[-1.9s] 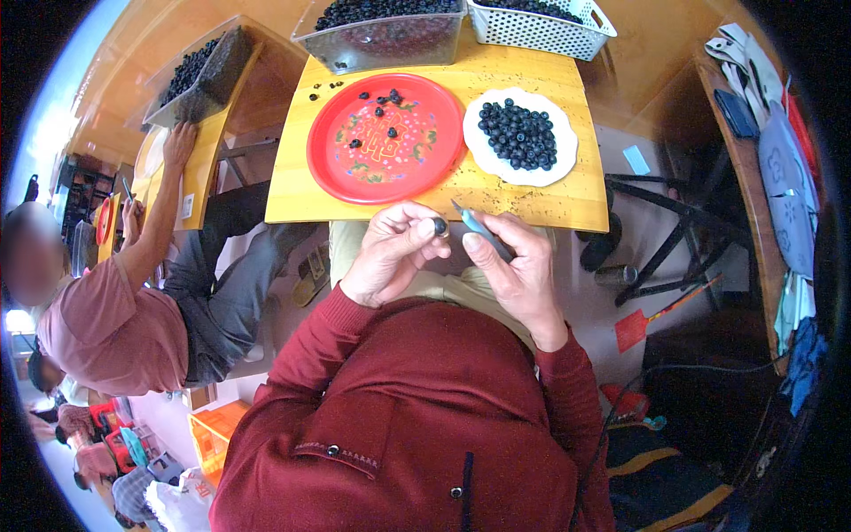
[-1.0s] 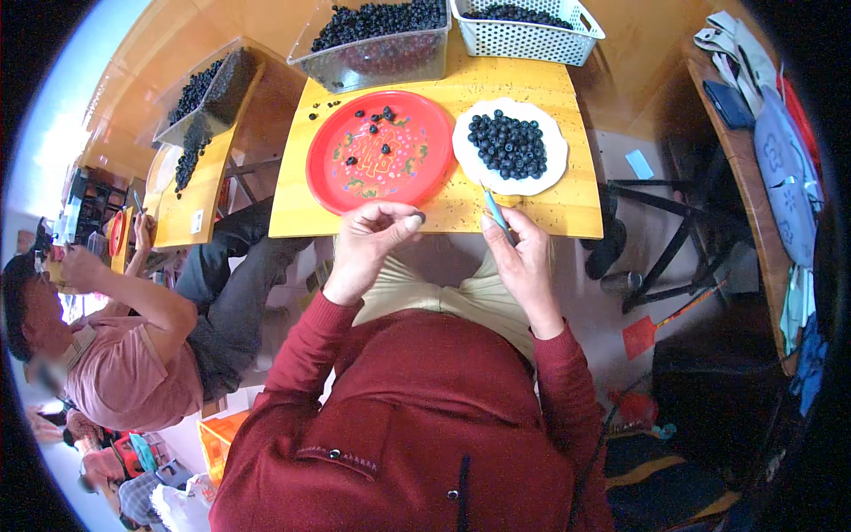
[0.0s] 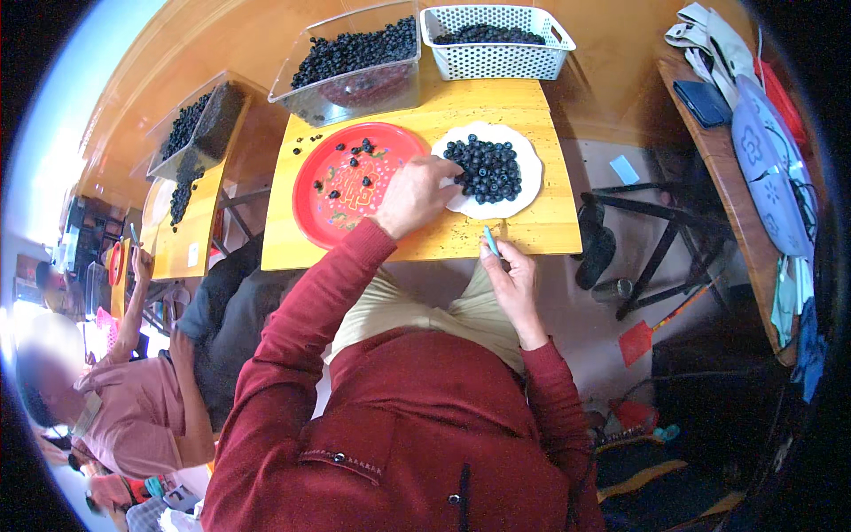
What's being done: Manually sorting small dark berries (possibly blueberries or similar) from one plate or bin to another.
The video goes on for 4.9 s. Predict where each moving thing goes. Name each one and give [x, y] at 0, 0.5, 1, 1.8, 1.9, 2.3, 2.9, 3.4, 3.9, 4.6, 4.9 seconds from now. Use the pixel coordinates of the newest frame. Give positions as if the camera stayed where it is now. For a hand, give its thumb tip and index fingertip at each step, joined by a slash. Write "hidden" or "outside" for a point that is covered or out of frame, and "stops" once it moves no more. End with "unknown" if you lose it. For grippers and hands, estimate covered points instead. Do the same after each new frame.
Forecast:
small teal-handled knife: [491, 241] [491, 242] [496, 242] [471, 235] [464, 242] [447, 253] [453, 262] [461, 252] [457, 262] [445, 275] [448, 275]
dark berry: hidden [461, 183] [461, 187] [442, 235] [441, 236] [432, 253] [433, 257] [437, 267] [433, 267] stops
left hand: [454, 188]/[456, 175] [454, 190]/[461, 183] [452, 193]/[459, 184] [426, 234]/[434, 229] [423, 237]/[431, 230] [422, 249]/[427, 240] [421, 256]/[428, 247] [424, 266]/[431, 257] [418, 267]/[424, 259] stops
right hand: [483, 251]/[483, 245] [484, 251]/[481, 242] [486, 253]/[482, 246] [449, 243]/[449, 233] [445, 247]/[448, 233] [430, 262]/[437, 236] [436, 264]/[439, 250] [446, 268]/[440, 261] [447, 270]/[449, 256] [448, 282]/[448, 262] [452, 282]/[452, 262]

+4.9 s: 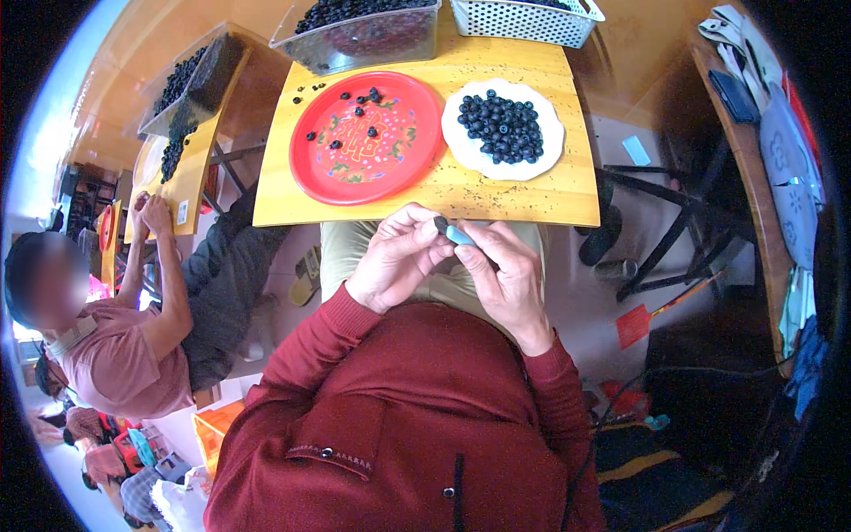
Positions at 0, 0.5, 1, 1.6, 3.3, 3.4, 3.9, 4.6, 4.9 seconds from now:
small teal-handled knife: [460, 237] [482, 228] [469, 218] [500, 216] [521, 200] [506, 195] [483, 203] [466, 216] [459, 220]
dark berry: [440, 223] [439, 226] [447, 235] hidden [349, 121] stops
dark berry: hidden hidden hidden hidden [478, 179] [472, 189] [455, 204] [439, 219] [436, 221]
left hand: [426, 225]/[430, 218] [427, 230]/[434, 218] [433, 232]/[442, 222] [360, 146]/[352, 138] [470, 184]/[469, 169] [462, 195]/[464, 179] [440, 205]/[451, 193] [422, 218]/[433, 208] [420, 219]/[427, 213]
right hand: [464, 245]/[464, 223] [484, 238]/[483, 217] [464, 230]/[458, 218] [488, 224]/[488, 213] [505, 212]/[506, 202] [488, 199]/[489, 186] [456, 211]/[458, 195] [434, 229]/[442, 216] [430, 234]/[440, 220]

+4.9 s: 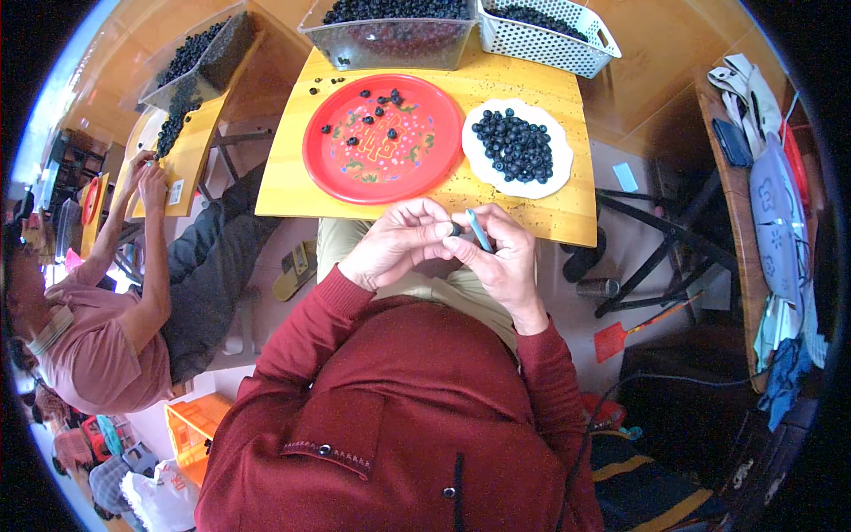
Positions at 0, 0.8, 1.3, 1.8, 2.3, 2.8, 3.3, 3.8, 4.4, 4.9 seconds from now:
small teal-handled knife: [477, 230] [486, 226] [473, 240] [468, 246] [469, 244] [513, 220] [474, 233] [497, 216] [523, 221] [534, 232]
dark berry: [455, 229] [455, 239] [446, 231] [446, 227] [447, 228] [445, 234] [454, 237] [407, 175] [374, 126] [374, 126]
left hand: [440, 225]/[446, 220] [441, 235]/[449, 233] [432, 228]/[442, 224] [429, 223]/[440, 218] [430, 224]/[439, 220] [432, 229]/[435, 234] [438, 228]/[444, 227] [401, 180]/[400, 176] [478, 168]/[477, 158] [509, 173]/[508, 162]
right hand: [450, 240]/[458, 228] [462, 239]/[456, 232] [467, 249]/[464, 234] [468, 253]/[465, 233] [471, 252]/[471, 233] [511, 229]/[507, 214] [466, 245]/[464, 226] [486, 222]/[484, 218] [513, 224]/[512, 222] [526, 234]/[525, 232]

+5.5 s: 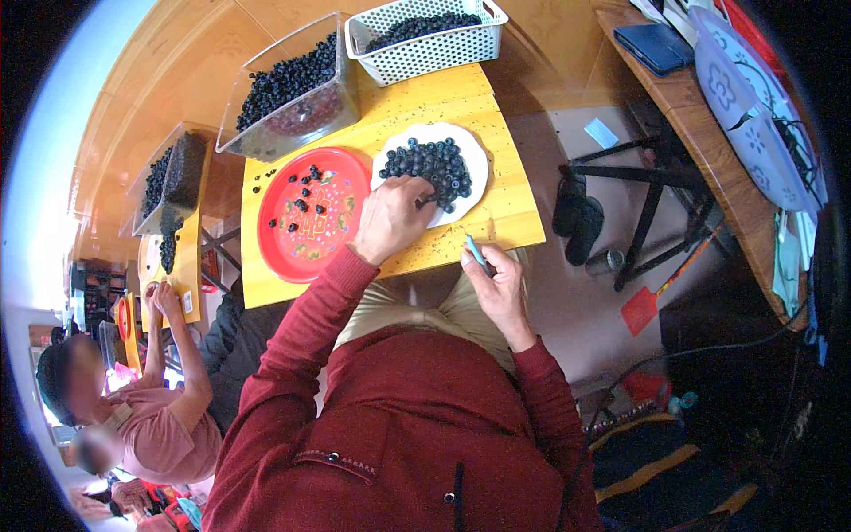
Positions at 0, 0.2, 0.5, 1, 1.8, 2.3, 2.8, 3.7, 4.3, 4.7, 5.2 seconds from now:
small teal-handled knife: [475, 250] [477, 250] [482, 250] [423, 250] [365, 269] [367, 269] [369, 281] [427, 249] [384, 270] [440, 254] [489, 274]
dark berry: hidden [426, 200] [415, 201] [386, 247] [339, 274] [339, 269] [344, 267] [354, 283] [368, 284] [337, 244] [312, 228]
left hand: [429, 206]/[426, 194] [425, 208]/[422, 197] [413, 212]/[413, 201] [376, 252]/[382, 239] [330, 279]/[337, 265] [333, 271]/[340, 259] [334, 268]/[341, 257] [346, 284]/[353, 277] [361, 285]/[371, 276] [335, 252]/[333, 248] [438, 233]/[439, 213]
right hand: [465, 256]/[471, 259] [466, 256]/[470, 257] [468, 256]/[470, 250] [403, 258]/[407, 242] [351, 280]/[347, 267] [355, 280]/[361, 261] [365, 292]/[366, 268] [422, 259]/[424, 238] [375, 284]/[377, 270] [431, 265]/[432, 256] [475, 283]/[475, 274]

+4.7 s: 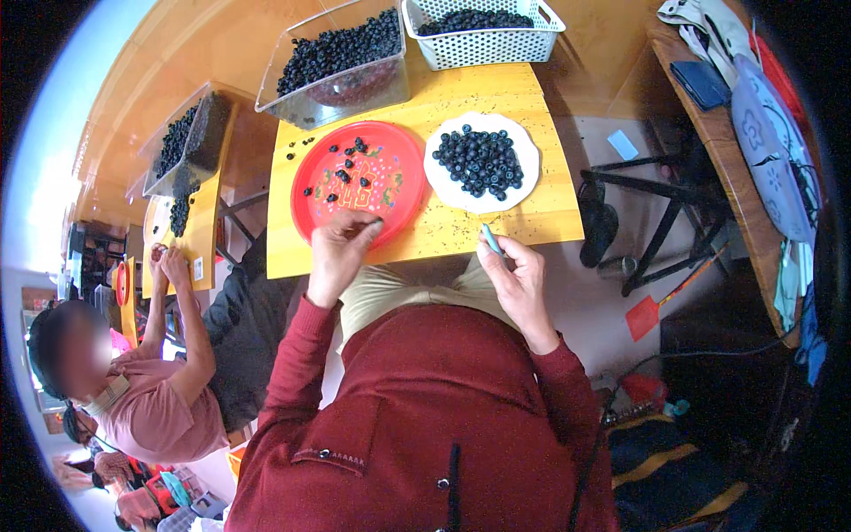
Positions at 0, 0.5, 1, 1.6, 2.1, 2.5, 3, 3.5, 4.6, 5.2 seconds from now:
small teal-handled knife: [491, 239] [532, 264] [544, 274] [540, 271] [521, 252] [481, 251] [472, 258] [504, 244] [471, 271] [469, 275]
dark berry: [380, 219] [356, 200] stops
dark berry: hidden hidden hidden [491, 201] [457, 216] [448, 231] [445, 242] [442, 259] stops
left hand: [378, 227]/[375, 223] [488, 219]/[492, 200] [497, 215]/[503, 204] [491, 210]/[489, 202] [452, 221]/[452, 210] [441, 237]/[436, 224] [443, 251]/[431, 243] [442, 268]/[418, 258] stops
right hand: [482, 249]/[480, 240] [519, 271]/[518, 263] [534, 283]/[532, 273] [529, 280]/[528, 272] [509, 258]/[508, 248] [475, 257]/[476, 241] [469, 265]/[470, 248] [502, 252]/[499, 236] [468, 279]/[465, 265] [463, 283]/[466, 264]

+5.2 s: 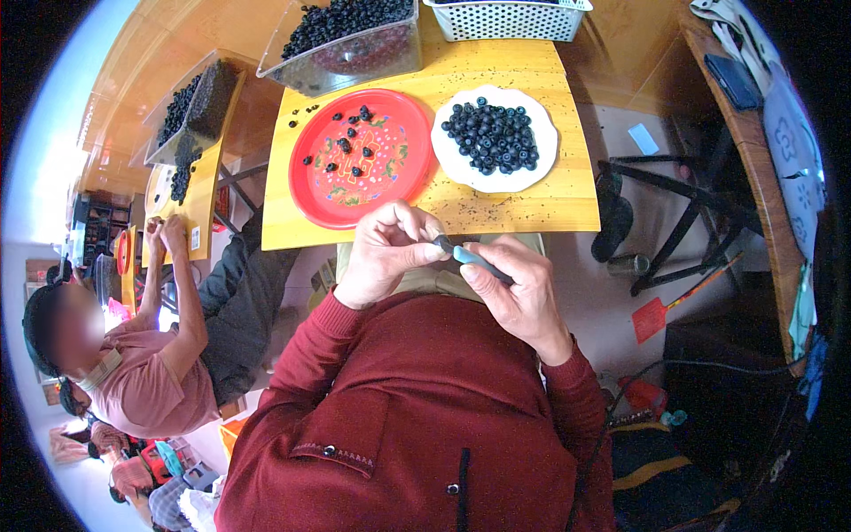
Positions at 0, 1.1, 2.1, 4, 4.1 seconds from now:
small teal-handled knife: [472, 259] [483, 266] [476, 263] [517, 213] [517, 213]
dark berry: [441, 242] [449, 248] [441, 246] [369, 164] [369, 164]
left hand: [437, 253]/[415, 238] [445, 257]/[416, 245] [439, 256]/[409, 246] [485, 185]/[486, 180] [485, 187]/[485, 181]
right hand: [465, 268]/[470, 247] [478, 272]/[480, 255] [471, 272]/[475, 255] [516, 220]/[511, 220] [517, 219]/[511, 220]

